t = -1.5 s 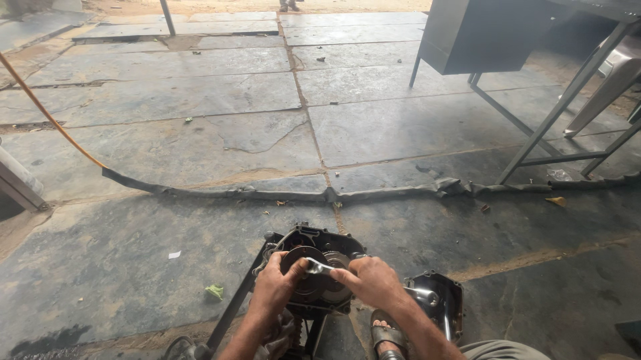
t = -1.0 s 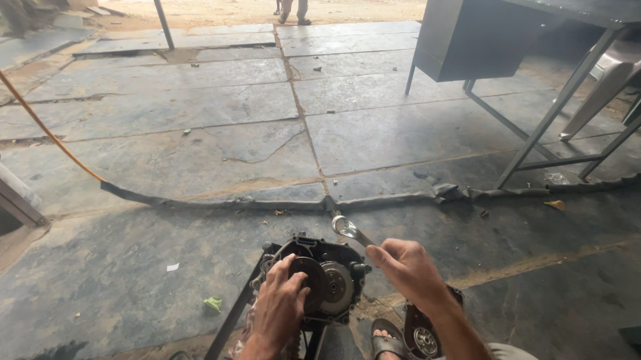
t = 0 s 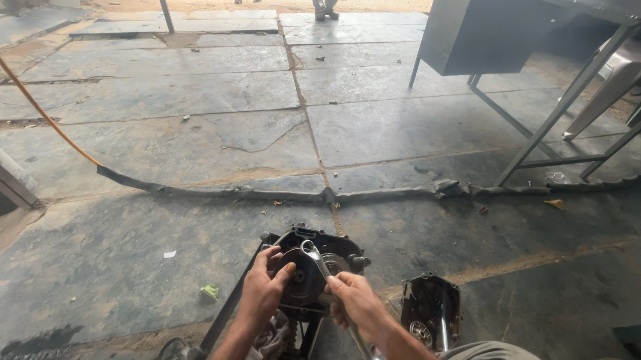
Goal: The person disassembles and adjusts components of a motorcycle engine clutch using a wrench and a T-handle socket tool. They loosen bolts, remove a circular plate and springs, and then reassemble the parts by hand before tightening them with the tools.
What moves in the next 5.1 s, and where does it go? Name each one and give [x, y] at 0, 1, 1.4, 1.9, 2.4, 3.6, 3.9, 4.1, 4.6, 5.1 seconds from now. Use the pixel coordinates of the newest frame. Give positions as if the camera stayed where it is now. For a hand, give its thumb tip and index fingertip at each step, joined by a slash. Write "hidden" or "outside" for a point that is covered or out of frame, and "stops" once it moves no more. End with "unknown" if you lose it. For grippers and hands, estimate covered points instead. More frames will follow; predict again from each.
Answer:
silver ring wrench: [343, 308] [315, 329] [330, 341] [320, 352] [327, 319] [349, 299] [340, 306] [326, 313] [321, 313] [331, 311]
left hand: [293, 262]/[284, 250] [302, 267]/[286, 254] [284, 251]/[287, 263] [301, 269]/[289, 253] [301, 259]/[291, 250] [298, 256]/[294, 252] [297, 254]/[292, 254] [296, 255]/[290, 254] [298, 256]/[289, 253] [304, 265]/[295, 244]
right hand: [331, 279]/[328, 292] [310, 309]/[304, 319] [328, 301]/[319, 316] [314, 307]/[308, 323] [317, 296]/[315, 314] [323, 279]/[334, 299] [319, 284]/[326, 307] [314, 288]/[315, 308] [317, 289]/[314, 308] [314, 292]/[319, 311]

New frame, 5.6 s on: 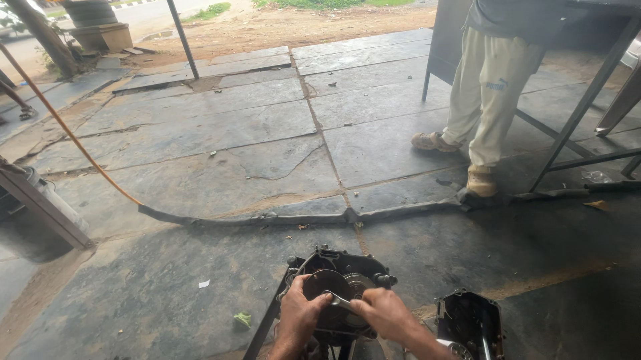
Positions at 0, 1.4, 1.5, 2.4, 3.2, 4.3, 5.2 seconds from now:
silver ring wrench: [384, 319] [349, 315] [347, 315] [345, 333] [371, 342] [373, 338] [379, 329]
left hand: [329, 296]/[319, 279] [334, 284]/[318, 274] [325, 274]/[318, 277] [321, 274]/[317, 282] [318, 280]/[315, 289] [320, 279]/[317, 287] [323, 276]/[320, 282]

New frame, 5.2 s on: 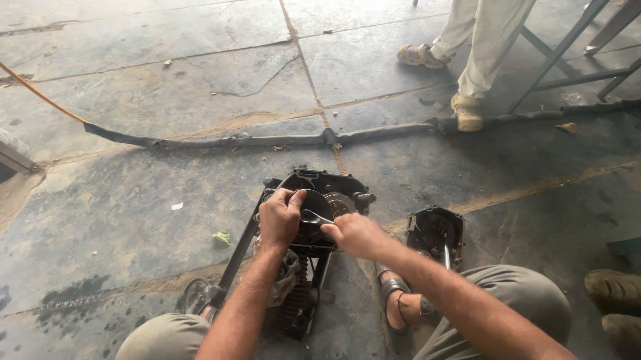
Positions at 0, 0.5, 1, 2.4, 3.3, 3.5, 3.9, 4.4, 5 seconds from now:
silver ring wrench: [356, 237] [350, 245] [347, 244] [492, 158] [510, 269] [478, 346] [443, 346] [442, 336] [442, 336]
small round metal clutch plate: [425, 257] [425, 257] [425, 257] [425, 257] [425, 257] [425, 257] [425, 257] [425, 257] [441, 252]
left hand: [302, 189]/[298, 196] [298, 188]/[294, 197] [300, 188]/[295, 196] [312, 213]/[308, 197] [299, 250]/[294, 224] [299, 260]/[295, 228] [280, 270]/[280, 229] [290, 291]/[280, 235] [290, 296]/[282, 240]
right hand: [321, 225]/[340, 237] [320, 229]/[331, 249] [320, 227]/[333, 247] [515, 113]/[490, 144] [523, 240]/[513, 245] [496, 321]/[488, 320] [448, 317]/[444, 319] [431, 250]/[441, 248] [436, 244]/[439, 243]

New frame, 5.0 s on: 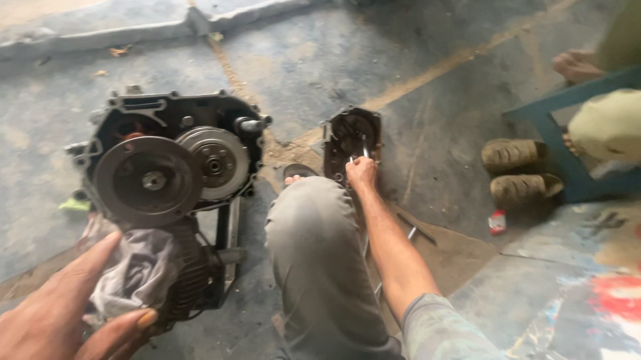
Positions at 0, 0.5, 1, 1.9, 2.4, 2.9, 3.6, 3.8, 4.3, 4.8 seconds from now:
small round metal clutch plate: [355, 170] [399, 88] [130, 191] [171, 215] [155, 195] [151, 187] [155, 186] [154, 184] [148, 187] [146, 185]
left hand: [146, 314]/[110, 237] [82, 266]/[69, 216] [40, 194]/[112, 187] [146, 250]/[123, 209] [135, 233]/[92, 192] [150, 226]/[83, 193] [150, 230]/[92, 189] [146, 229]/[91, 187] [152, 228]/[93, 189] [150, 226]/[89, 190]
right hand: [349, 165]/[352, 162] [416, 99]/[413, 94] [166, 210]/[152, 204] [182, 212]/[176, 194] [174, 192]/[163, 172] [163, 184]/[149, 159] [169, 187]/[157, 160] [165, 187]/[154, 162] [161, 184]/[147, 170] [157, 195]/[133, 156]

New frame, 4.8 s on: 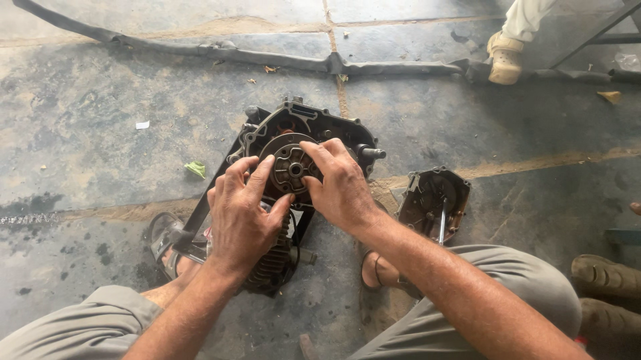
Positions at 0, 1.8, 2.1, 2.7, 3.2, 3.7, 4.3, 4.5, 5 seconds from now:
T-handle socket wrench: hidden [444, 257] [484, 250] outside [365, 161] [353, 178] [344, 189] [337, 198] [368, 203]
right hand: [305, 179]/[304, 144] [512, 298]/[514, 302] [522, 298]/[523, 304] outside [342, 149]/[349, 163] [331, 172]/[345, 187] [321, 182]/[335, 197] [313, 194]/[330, 207] [340, 207]/[353, 212]

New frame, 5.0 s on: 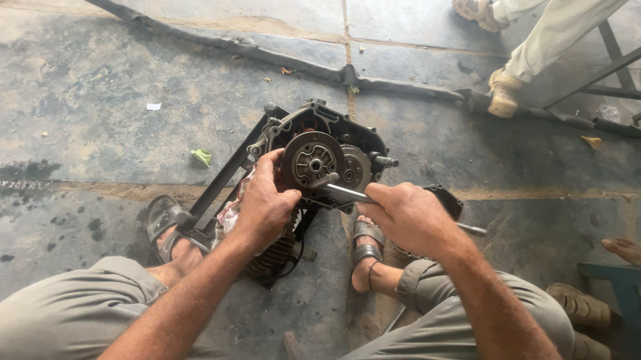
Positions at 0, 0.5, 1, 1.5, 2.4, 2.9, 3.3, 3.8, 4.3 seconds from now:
T-handle socket wrench: [389, 205] [414, 182] [373, 210] [359, 221] [386, 193] [400, 188] [399, 192] stops
left hand: [294, 194]/[284, 151] [309, 195]/[277, 135] [308, 205]/[299, 149] [309, 205]/[302, 151] [308, 206]/[300, 152] [312, 203]/[302, 160] [311, 202]/[303, 161] [308, 188]/[297, 166] [301, 179]/[298, 164]
right hand: [361, 206]/[372, 212] [388, 180]/[397, 192] [365, 184]/[353, 194] [358, 198]/[348, 207] [386, 172]/[370, 183] [380, 173]/[380, 182] [378, 179]/[382, 188] [375, 182]/[380, 187] [372, 184]/[379, 188]

